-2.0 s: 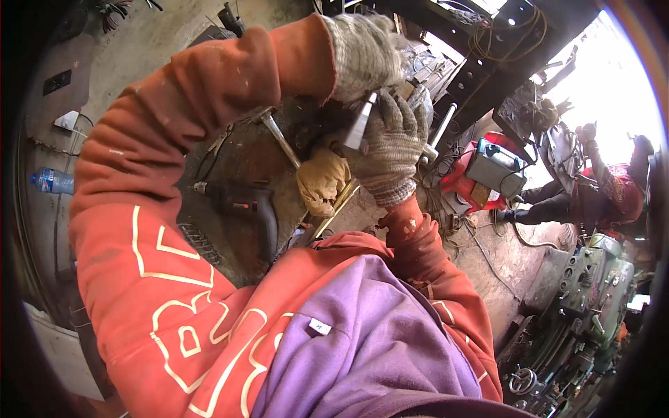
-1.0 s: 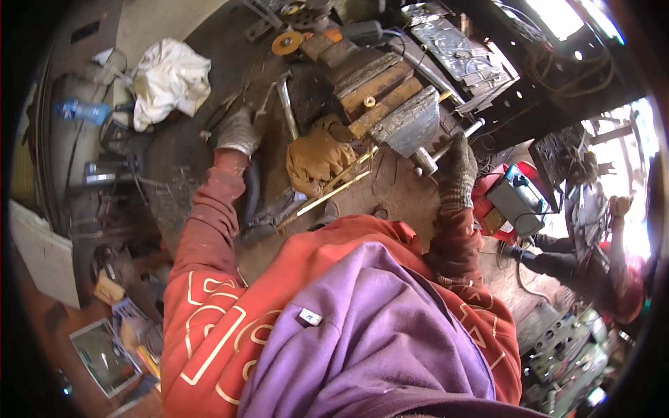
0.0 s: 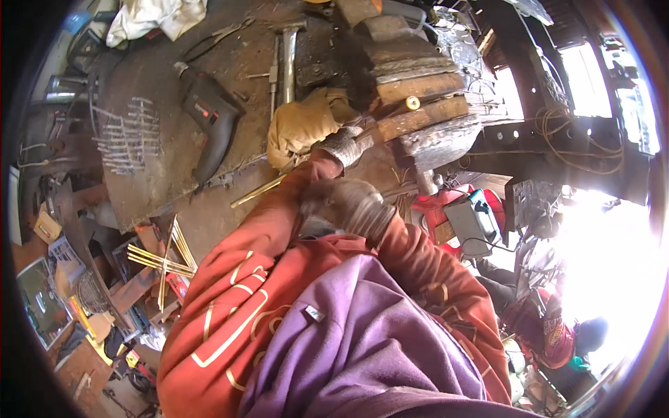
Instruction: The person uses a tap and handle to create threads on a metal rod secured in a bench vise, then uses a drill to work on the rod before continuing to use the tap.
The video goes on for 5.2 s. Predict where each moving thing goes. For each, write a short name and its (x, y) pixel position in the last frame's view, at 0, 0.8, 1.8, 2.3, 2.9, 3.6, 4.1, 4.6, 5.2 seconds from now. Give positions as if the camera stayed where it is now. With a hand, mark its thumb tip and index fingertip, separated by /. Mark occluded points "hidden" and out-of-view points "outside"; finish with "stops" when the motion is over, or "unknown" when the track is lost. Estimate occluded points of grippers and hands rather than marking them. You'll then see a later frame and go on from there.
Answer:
long brass rod: (413, 103) (371, 210) (376, 219) (395, 214) (428, 176) (401, 167) hidden hidden hidden
long brass rod: (298, 172) (324, 194) (347, 209) (360, 217) (366, 189) (343, 167) (364, 151) (374, 123) (387, 119)
steel vise handle: (402, 189) (427, 181) (427, 181) (427, 181) (427, 181) (427, 181) (427, 181) hidden hidden
left hand: (369, 141)/(365, 132) (346, 212)/(348, 204) (307, 183)/(317, 191) (318, 197)/(312, 186) (358, 202)/(355, 192) (361, 182)/(344, 178) (343, 155)/(352, 155) (356, 138)/(366, 125) (355, 144)/(377, 131)
right hand: (308, 218)/(308, 199) (333, 207)/(342, 191) (414, 235)/(411, 233) (445, 210)/(436, 213) (416, 173)/(414, 166) (405, 177)/(400, 180) (403, 153)/(474, 114) (384, 134)/(449, 84) (385, 134)/(447, 83)

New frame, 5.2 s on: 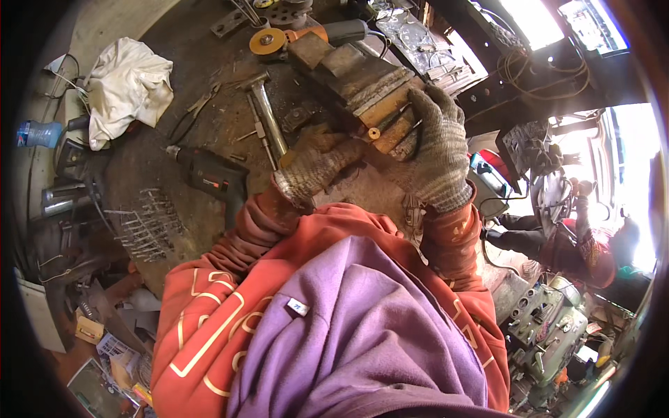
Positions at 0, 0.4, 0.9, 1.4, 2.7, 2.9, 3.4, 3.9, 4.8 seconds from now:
long brass rod: (373, 134) (368, 134) (369, 132) (374, 127) (374, 128) (377, 130) (382, 132) (342, 162) (342, 162)
steel vise handle: hidden hidden hidden hidden (374, 213) (396, 217) (466, 141) (451, 156) hidden
left hand: (355, 166)/(369, 148) (352, 157)/(371, 150) (361, 153)/(365, 141) (366, 137)/(371, 141) (365, 152)/(359, 159) (364, 147)/(362, 158) (368, 150)/(364, 162) (403, 129)/(370, 73) (432, 143)/(431, 104)
right hand: (377, 149)/(413, 88) (372, 149)/(411, 82) (372, 145)/(410, 85) (370, 142)/(413, 81) (334, 240)/(321, 227) (337, 256)/(318, 239) (431, 96)/(430, 85) (459, 155)/(452, 138) (424, 176)/(404, 161)

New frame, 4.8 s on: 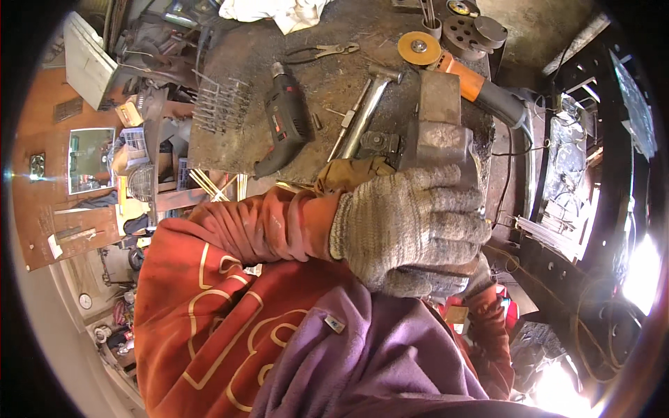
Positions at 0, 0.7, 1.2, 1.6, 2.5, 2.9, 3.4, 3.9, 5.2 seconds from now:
steel tap wrench with tap: (348, 118) (348, 118) (348, 118) (348, 118) (305, 96) (399, 224) (405, 220) (350, 102) (351, 87)
dark grey electric drill: (287, 115) (287, 115) (287, 115) (287, 115) (287, 115) (287, 115) (287, 115) (287, 115) (281, 136)
left hand: (428, 286)/(470, 261) (367, 120)/(363, 90) (351, 132)/(352, 115) (342, 112)/(343, 99) (309, 81)/(331, 86) (401, 218)/(413, 227) (410, 229)/(416, 241) (357, 91)/(365, 99) (277, 67)/(283, 77)
right hand: (439, 278)/(441, 252) (437, 290)/(470, 282) (385, 281)/(405, 275) (334, 247)/(357, 238) (320, 257)/(345, 242) (414, 266)/(454, 250) (426, 273)/(451, 267) (359, 292)/(382, 289) (260, 180)/(280, 167)

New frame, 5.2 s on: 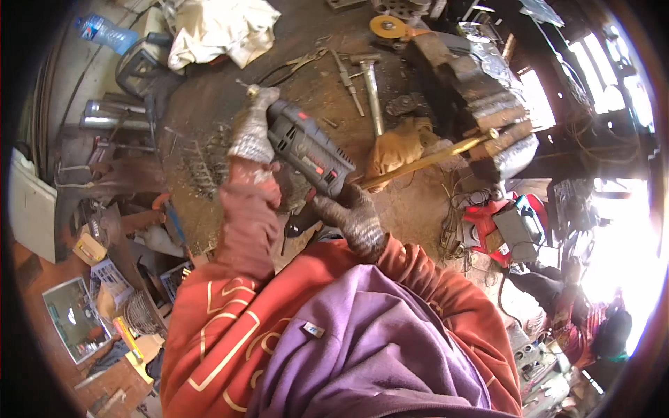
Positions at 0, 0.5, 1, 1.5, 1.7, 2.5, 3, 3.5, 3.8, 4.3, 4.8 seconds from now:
steel tap wrench with tap: (347, 82) (347, 82) (347, 82) (347, 82) (347, 82) (347, 82) (347, 82) (347, 82) (347, 82) (343, 74) (401, 81)
dark grey electric drill: (308, 149) (536, 234) (601, 207) (603, 168) (605, 156) (593, 117) (553, 199) (297, 181) (291, 166) (304, 171) (348, 68)
left hand: (271, 87)/(274, 99) (502, 127)/(506, 126) (563, 129)/(589, 163) (566, 111)/(597, 147) (564, 106)/(598, 141) (548, 98)/(588, 139) (472, 84)/(528, 131) (272, 101)/(283, 117) (288, 105)/(283, 120) (304, 116)/(283, 138) (446, 87)/(447, 64)
right hand: (317, 199)/(321, 182) (498, 256)/(552, 249) (609, 248)/(627, 227) (634, 222)/(636, 184) (639, 210)/(642, 171) unknown

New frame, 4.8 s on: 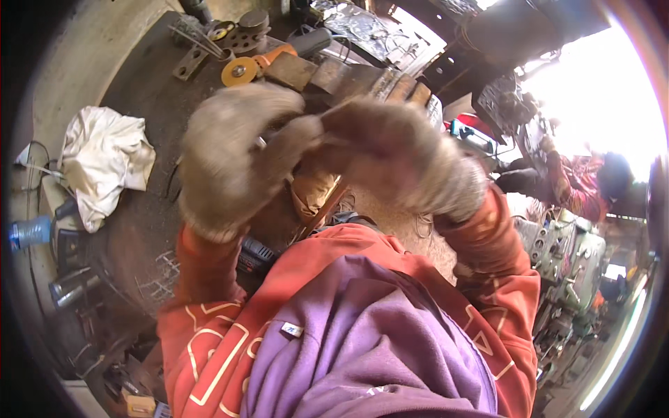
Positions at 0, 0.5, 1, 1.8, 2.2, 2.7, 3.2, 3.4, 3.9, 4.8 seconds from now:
steel tap wrench with tap: (276, 127) (392, 109) (398, 113) (413, 105) (414, 120) (410, 138) (395, 125) (398, 117) (402, 101) (398, 125)
left hand: (314, 134)/(303, 107) (385, 109)/(374, 101) (393, 115)/(370, 111) (442, 74)/(430, 73) (404, 82)/(388, 67) (415, 168)/(407, 121) (387, 155)/(381, 116) (390, 114)/(377, 114) (429, 71)/(404, 82) (388, 170)/(386, 124)
right hand: (326, 156)/(323, 134) (397, 118)/(402, 132) (405, 120)/(411, 135) (405, 132)/(400, 123) (425, 88)/(433, 48) (372, 102)/(366, 89) (393, 116)/(398, 119) (402, 125)/(408, 134) (407, 104)/(384, 120) (370, 79)/(368, 70)

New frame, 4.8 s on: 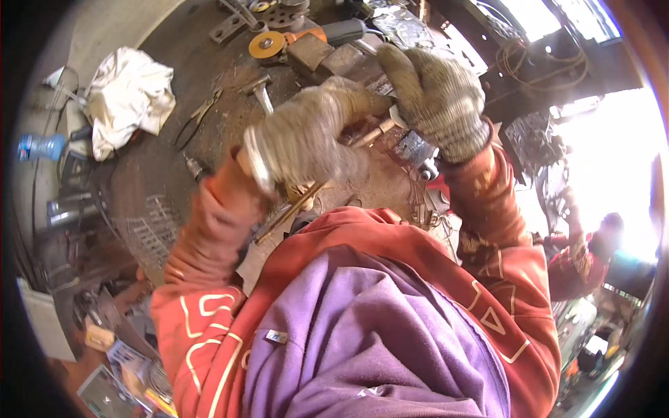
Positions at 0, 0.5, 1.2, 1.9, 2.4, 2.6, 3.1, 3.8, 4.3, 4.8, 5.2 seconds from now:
steel tap wrench with tap: (395, 117) (382, 111) (409, 103) (360, 127) (380, 116) (388, 112) (406, 102) (408, 110) (406, 120) (410, 126) (406, 121)
left hand: (376, 161)/(386, 116) (379, 89)/(351, 103) (456, 82)/(432, 84) (353, 144)/(366, 117) (380, 100)/(362, 102) (395, 78)/(376, 78) (457, 74)/(442, 70) (388, 138)/(415, 85) (369, 86)/(364, 65) (371, 81)/(374, 71) (410, 61)/(419, 58)
right hand: (379, 69)/(383, 62) (389, 115)/(375, 118) (398, 142)/(401, 100) (346, 82)/(359, 74) (395, 125)/(376, 124) (403, 137)/(385, 120) (395, 108)/(375, 121) (380, 70)/(363, 38) (402, 82)/(385, 56) (443, 63)/(431, 43) (393, 135)/(415, 74)

